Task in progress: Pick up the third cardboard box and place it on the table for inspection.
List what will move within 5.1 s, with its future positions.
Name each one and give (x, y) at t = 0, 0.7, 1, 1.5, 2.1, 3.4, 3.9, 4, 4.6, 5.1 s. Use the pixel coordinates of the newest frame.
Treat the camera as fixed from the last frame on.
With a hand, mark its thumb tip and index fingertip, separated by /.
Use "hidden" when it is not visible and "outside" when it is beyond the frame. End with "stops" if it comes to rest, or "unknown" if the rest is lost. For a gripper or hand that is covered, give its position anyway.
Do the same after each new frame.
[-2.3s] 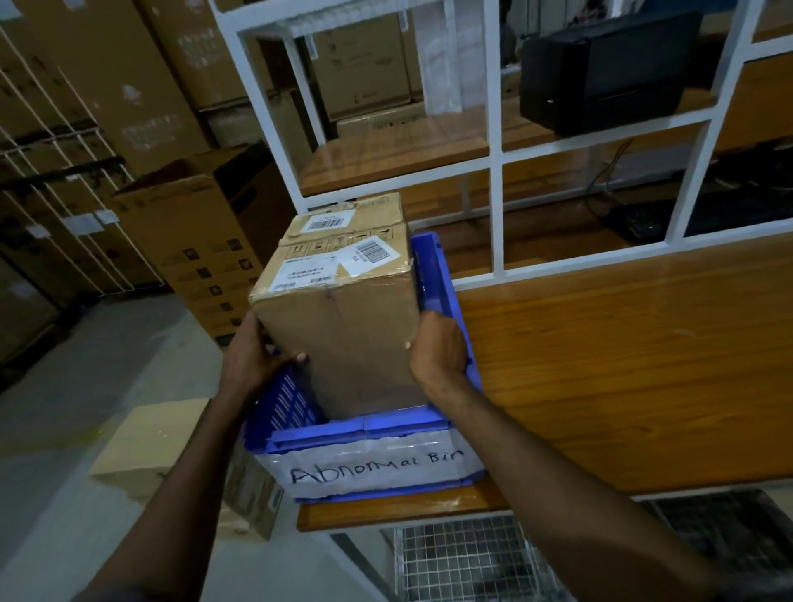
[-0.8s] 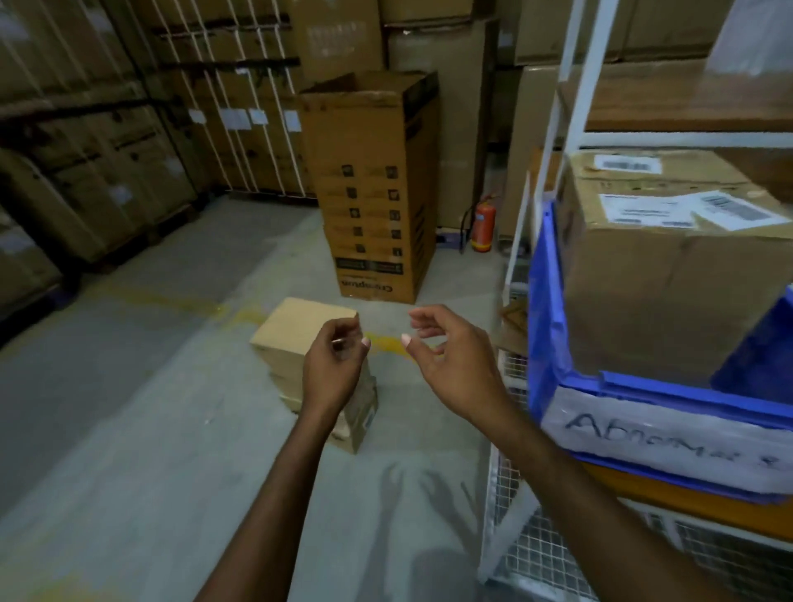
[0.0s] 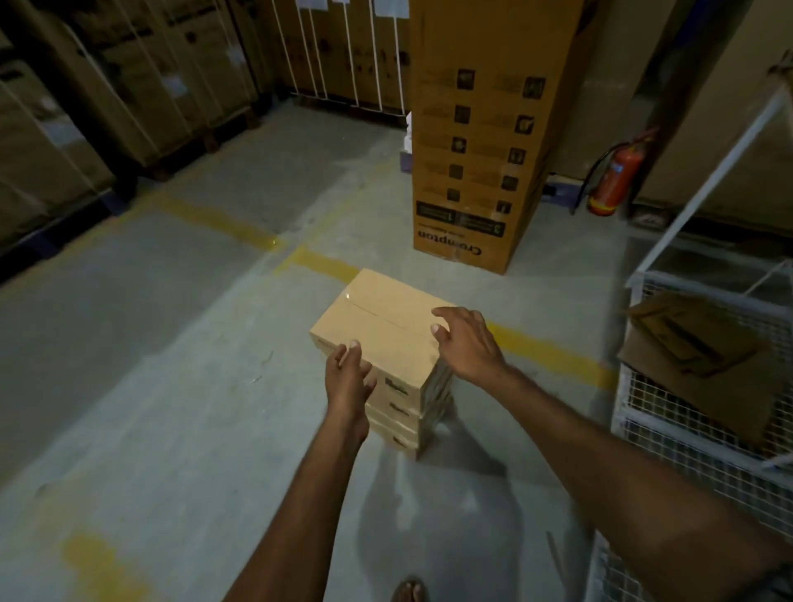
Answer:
stained PICO cardboard box: (387, 333) (385, 332) (382, 336) (496, 495) hidden hidden hidden hidden hidden hidden
left hand: (356, 344)/(350, 348) (380, 339)/(348, 345) (357, 339)/(331, 348) (408, 472)/(330, 442) unknown
right hand: (439, 325)/(437, 310) (406, 324)/(432, 297) (413, 315)/(444, 310) (571, 434)/(623, 411) unknown

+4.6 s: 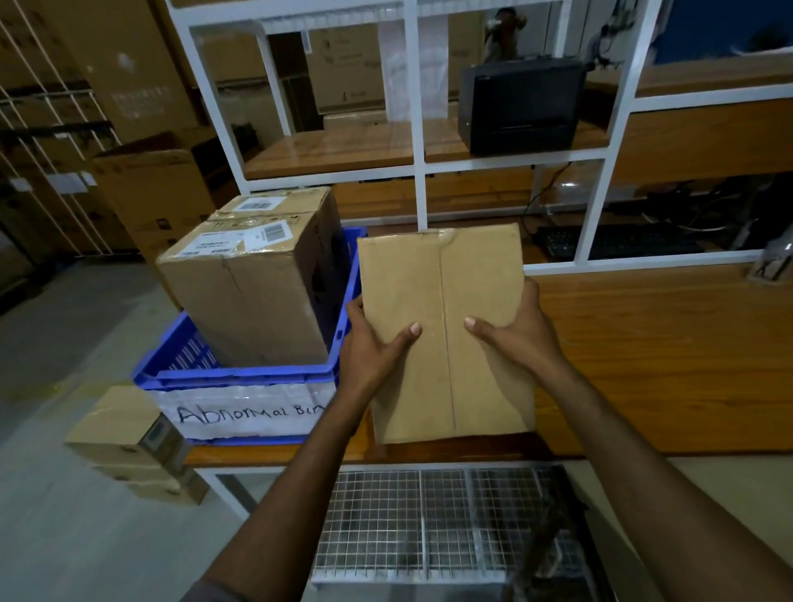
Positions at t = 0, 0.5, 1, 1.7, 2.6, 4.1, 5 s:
stained PICO cardboard box: (446, 333) (443, 317) (440, 313) (446, 312) (456, 318) (444, 337) (439, 337)
left hand: (418, 323)/(367, 296) (426, 354)/(371, 323) (427, 385)/(373, 350) (425, 351)/(365, 318) (423, 304)/(365, 283) (416, 313)/(373, 279) (413, 335)/(357, 293)
right hand: (465, 316)/(510, 281) (467, 348)/(513, 306) (467, 383)/(515, 324) (481, 334)/(525, 296) (490, 299)/(535, 268) (470, 304)/(512, 261) (460, 324)/(505, 289)

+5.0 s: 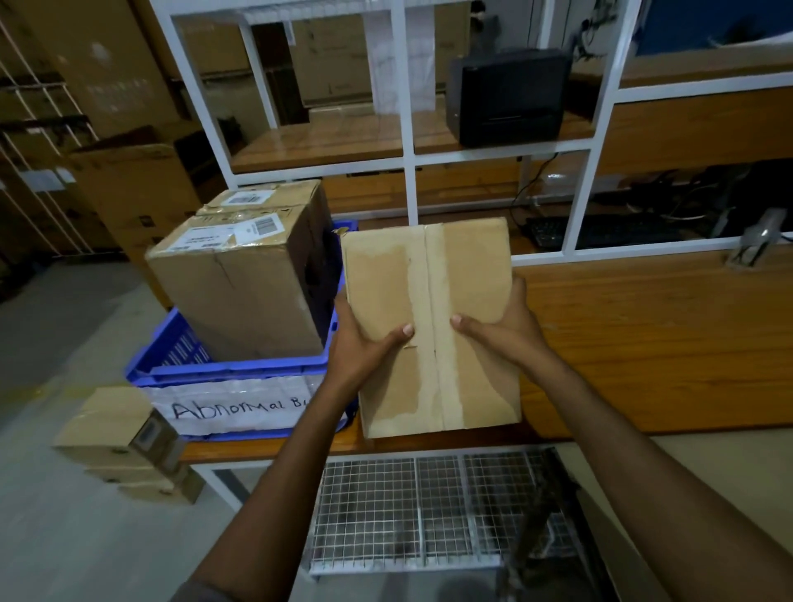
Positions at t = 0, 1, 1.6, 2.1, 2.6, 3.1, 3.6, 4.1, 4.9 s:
stained PICO cardboard box: (434, 326) (453, 304) (459, 331) (467, 312) (463, 313) (463, 313) (432, 332) (472, 349) (447, 307)
left hand: (408, 325)/(352, 285) (425, 347)/(372, 294) (425, 319)/(392, 262) (422, 302)/(377, 259) (437, 307)/(387, 243) (436, 323)/(392, 258) (443, 303)/(415, 265) (434, 248)/(396, 227) (429, 287)/(400, 264)
right hand: (454, 313)/(497, 278) (489, 346)/(540, 281) (499, 311)/(518, 274) (495, 296)/(561, 242) (490, 292)/(531, 228) (488, 301)/(524, 230) (502, 274)/(517, 245) (500, 240)/(505, 248) (456, 275)/(477, 266)

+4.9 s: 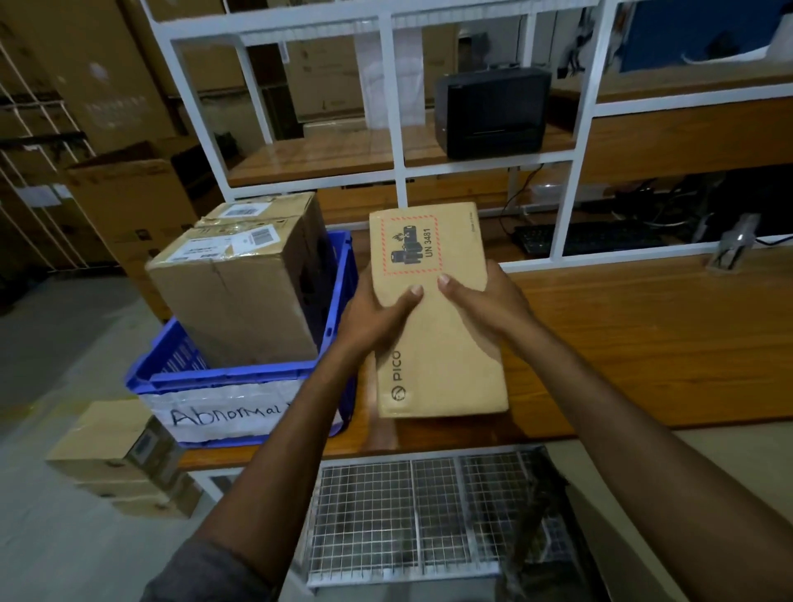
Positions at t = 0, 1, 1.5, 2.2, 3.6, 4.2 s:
stained PICO cardboard box: (436, 310) (436, 312) (436, 323) (459, 342) (462, 296) (461, 301)
left hand: (418, 291)/(390, 270) (428, 339)/(395, 301) (428, 366)/(390, 317) (437, 293)/(405, 273) (442, 290)/(409, 255) (444, 309)/(411, 273)
right hand: (443, 280)/(464, 271) (450, 330)/(470, 306) (456, 337)/(477, 301) (471, 289)/(497, 266) (480, 292)/(510, 259) (480, 304)/(505, 267)

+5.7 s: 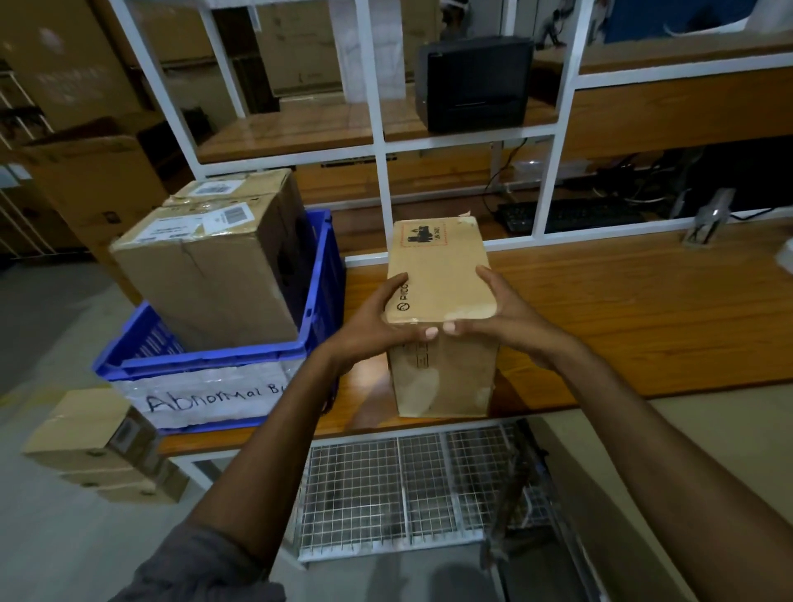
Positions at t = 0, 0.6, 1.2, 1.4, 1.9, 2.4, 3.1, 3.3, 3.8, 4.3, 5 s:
stained PICO cardboard box: (442, 313) (436, 309) (430, 268) (426, 268) (455, 272) (447, 279) (454, 282) (481, 298) (467, 312) (398, 290) (381, 265)
left hand: (431, 327)/(405, 276) (423, 342)/(396, 293) (408, 346)/(379, 251) (416, 315)/(379, 248) (402, 316)/(387, 261) (372, 341)/(373, 280) (422, 271)/(382, 265) (419, 293)/(394, 267) (397, 318)/(379, 270) (355, 305)/(356, 298) (347, 284)/(352, 285)
right hand: (443, 324)/(471, 268) (453, 336)/(482, 274) (463, 332)/(487, 221) (457, 330)/(486, 225) (484, 353)/(474, 339) (487, 259)/(563, 215) (462, 290)/(470, 296) (464, 265)/(510, 213) (486, 286)/(497, 214) (430, 316)/(439, 279) (426, 294)/(422, 257)

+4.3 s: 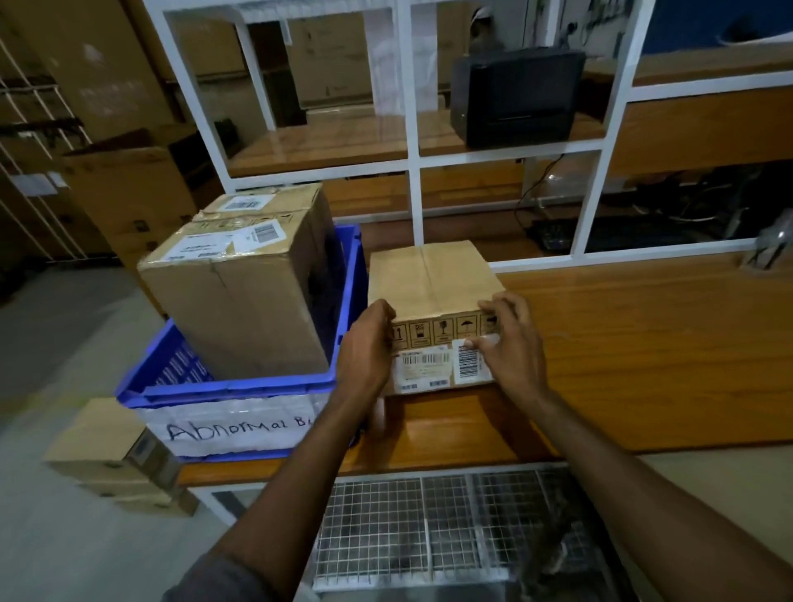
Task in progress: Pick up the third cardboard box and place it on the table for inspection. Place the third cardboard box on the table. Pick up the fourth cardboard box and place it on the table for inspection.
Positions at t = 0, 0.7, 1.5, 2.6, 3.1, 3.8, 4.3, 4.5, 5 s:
stained PICO cardboard box: (437, 317) (417, 286) (388, 290) hidden hidden hidden hidden hidden hidden
cardboard box with shiny tape and barcode: (107, 442) (107, 442) (107, 442) (107, 442) (107, 442) (90, 431) (98, 432) (88, 432) outside
left hand: (391, 332)/(393, 325) (380, 306)/(386, 307) (277, 316)/(283, 304) outside outside (109, 440)/(79, 457) (111, 438)/(84, 455) (72, 435)/(55, 439) outside
right hand: (471, 344)/(482, 305) (464, 318)/(460, 279) (380, 298)/(389, 276) outside (59, 376)/(63, 358) (124, 417)/(137, 393) (126, 420)/(149, 399) (106, 412)/(136, 394) (6, 376)/(49, 356)

